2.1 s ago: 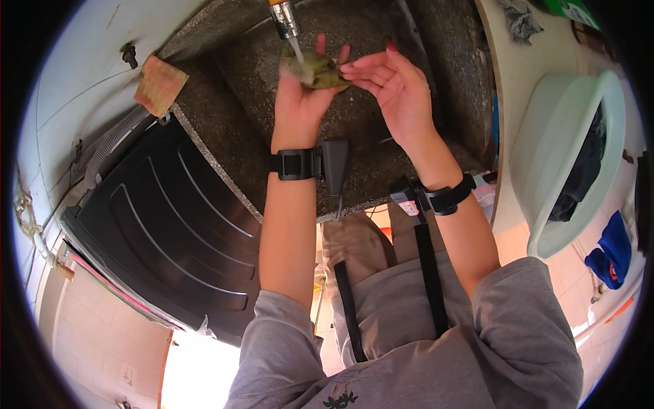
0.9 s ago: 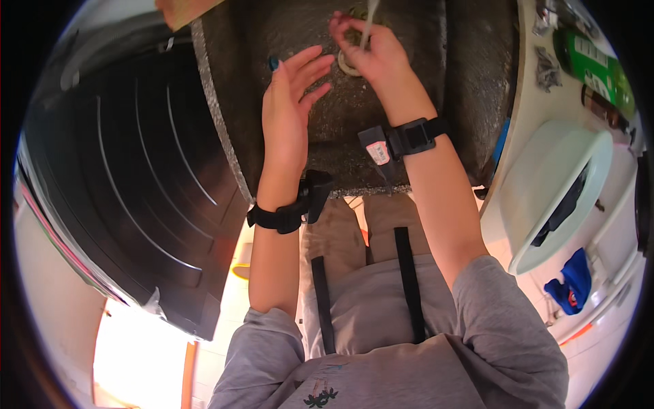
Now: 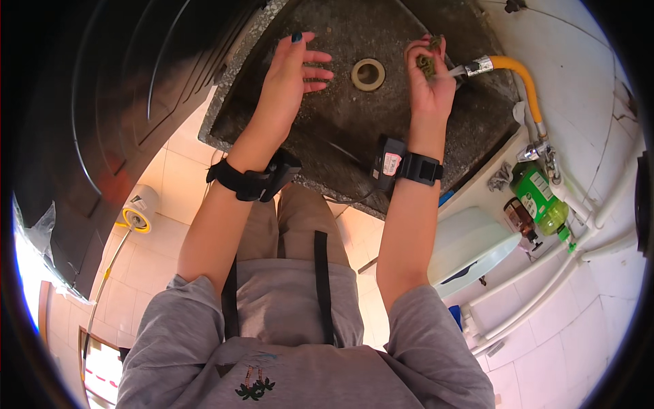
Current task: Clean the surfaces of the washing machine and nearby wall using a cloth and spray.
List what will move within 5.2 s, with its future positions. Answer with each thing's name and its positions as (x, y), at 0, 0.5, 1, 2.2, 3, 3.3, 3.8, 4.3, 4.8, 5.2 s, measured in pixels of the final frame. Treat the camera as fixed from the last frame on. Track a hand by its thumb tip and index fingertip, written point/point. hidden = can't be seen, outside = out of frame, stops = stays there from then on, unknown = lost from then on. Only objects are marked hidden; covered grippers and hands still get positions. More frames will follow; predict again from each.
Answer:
green cloth: (427, 61) (437, 56) (425, 48) (438, 95) (422, 67) (440, 67) (431, 75) (421, 94) (423, 89) (430, 91)
left hand: (298, 40)/(316, 40) (374, 67)/(382, 75) (362, 46)/(369, 51) (448, 75)/(436, 73) (421, 69)/(423, 57) (434, 78)/(428, 64) (428, 47)/(425, 44) (452, 75)/(424, 46) (417, 90)/(414, 71) (414, 77)/(427, 71)
right hand: (441, 53)/(439, 44) (443, 45)/(440, 55) (435, 58)/(434, 52) (456, 99)/(451, 81) (445, 71)/(441, 62) (452, 66)/(444, 64) (455, 91)/(444, 79) (442, 82)/(425, 75) (443, 89)/(442, 74) (440, 86)/(442, 74)

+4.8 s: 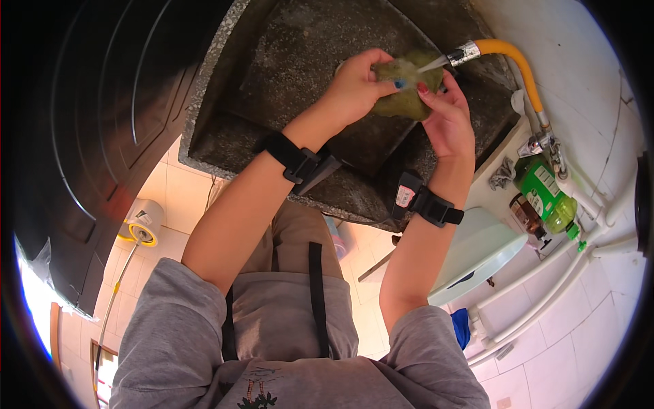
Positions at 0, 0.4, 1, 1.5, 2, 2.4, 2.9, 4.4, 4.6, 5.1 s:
green cloth: (407, 86) (416, 87) (423, 109) (435, 95) (400, 83) (375, 95) (383, 88) (382, 73) (372, 79) (369, 70)
left hand: (400, 88)/(397, 67) (396, 74)/(410, 65) (438, 55)/(447, 89) (416, 97)/(435, 76) (373, 95)/(405, 59) (358, 106)/(391, 67) (366, 88)/(357, 53) (372, 90)/(379, 83) (361, 88)/(371, 65) (378, 81)/(372, 87)
right hand: (428, 83)/(426, 67) (426, 80)/(428, 68) (445, 104)/(444, 88) (459, 101)/(452, 84) (423, 71)/(416, 60) (419, 68)/(408, 61) (413, 67)/(398, 62) (388, 70)/(389, 55) (391, 64)/(382, 69) (362, 89)/(378, 57)

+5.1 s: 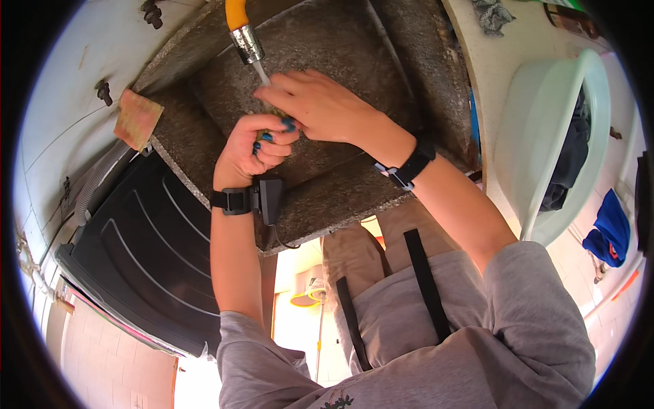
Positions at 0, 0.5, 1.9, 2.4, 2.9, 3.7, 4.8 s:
green cloth: (272, 115) (297, 111) (305, 211) (317, 169) (286, 180) (310, 175) (315, 210)
left hand: (280, 116)/(284, 124) (299, 124)/(295, 99) (306, 214)/(301, 228) (305, 180)/(303, 165) (288, 187)/(284, 188) (324, 192)/(332, 194) (309, 240)/(301, 241)
right hand: (297, 117)/(267, 97) (314, 134)/(307, 122) (303, 198)/(285, 179) (323, 184)/(327, 178) (308, 197)/(293, 169) (315, 167)/(314, 158) (326, 207)/(316, 189)

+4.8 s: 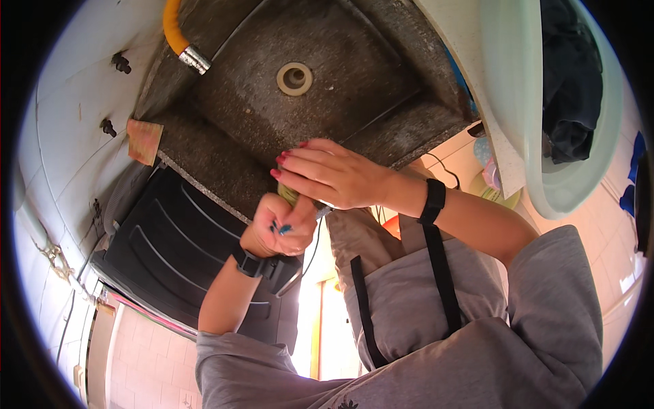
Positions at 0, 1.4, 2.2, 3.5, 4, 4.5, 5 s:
green cloth: (289, 191) (302, 154) (331, 322) (248, 371) (272, 388) (284, 385) (263, 377)
left hand: (286, 221)/(281, 223) (292, 176)/(281, 163) (338, 326)/(338, 321) (255, 372)/(241, 369) (278, 388)/(266, 386) (286, 386)/(277, 386) (268, 376)/(266, 369)
right hand: (304, 188)/(283, 172) (329, 144)/(327, 131) (347, 63)/(339, 50) (220, 341)/(214, 335) (277, 389)/(267, 388) (284, 385)/(281, 381) (264, 383)/(264, 382)

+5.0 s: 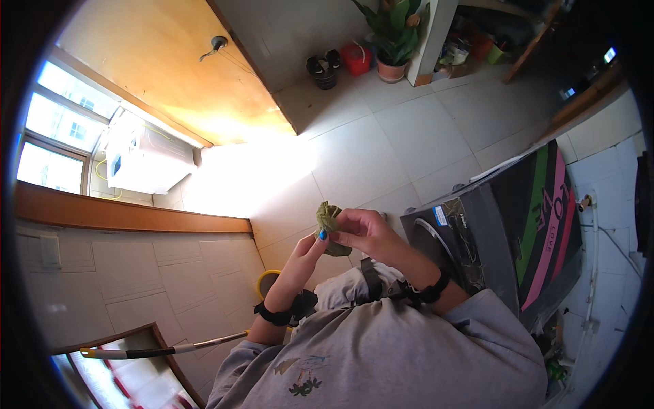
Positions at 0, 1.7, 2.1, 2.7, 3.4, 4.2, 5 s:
green cloth: (331, 225) (517, 112) (536, 129) (550, 186) (520, 231) (553, 274) (495, 237)
left hand: (320, 234)/(332, 231) (504, 108)/(508, 125) (534, 113)/(549, 144) (551, 164)/(561, 174) (533, 178)/(542, 190) stops
right hand: (333, 237)/(328, 232) (532, 101)/(540, 114) (530, 126)/(539, 164) (531, 177)/(538, 189) (526, 204)/(526, 223) (554, 276)/(550, 282) (493, 221)/(488, 231)

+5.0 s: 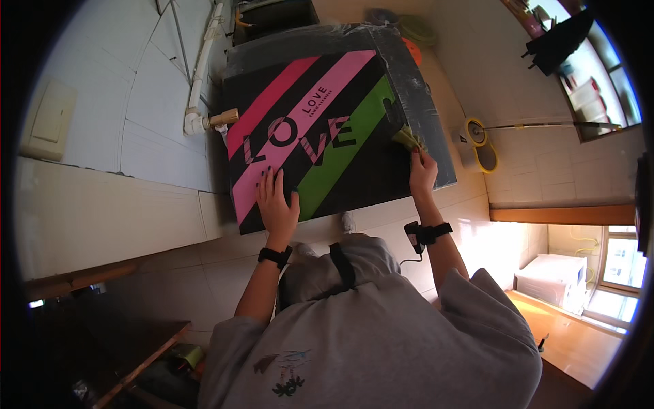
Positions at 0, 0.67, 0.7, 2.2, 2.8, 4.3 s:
green cloth: (407, 139) (332, 97) (340, 86) (256, 193) (274, 61) (34, 204)
left hand: (290, 192)/(278, 170) (270, 193)/(252, 180) (269, 193)/(251, 181) (244, 212)/(227, 213) (256, 210)/(238, 203) (123, 280)/(119, 280)
right hand: (407, 157)/(409, 149) (331, 116)/(330, 96) (340, 104)/(341, 86) (278, 206)/(254, 207) (285, 74)/(278, 61) (75, 237)/(40, 215)

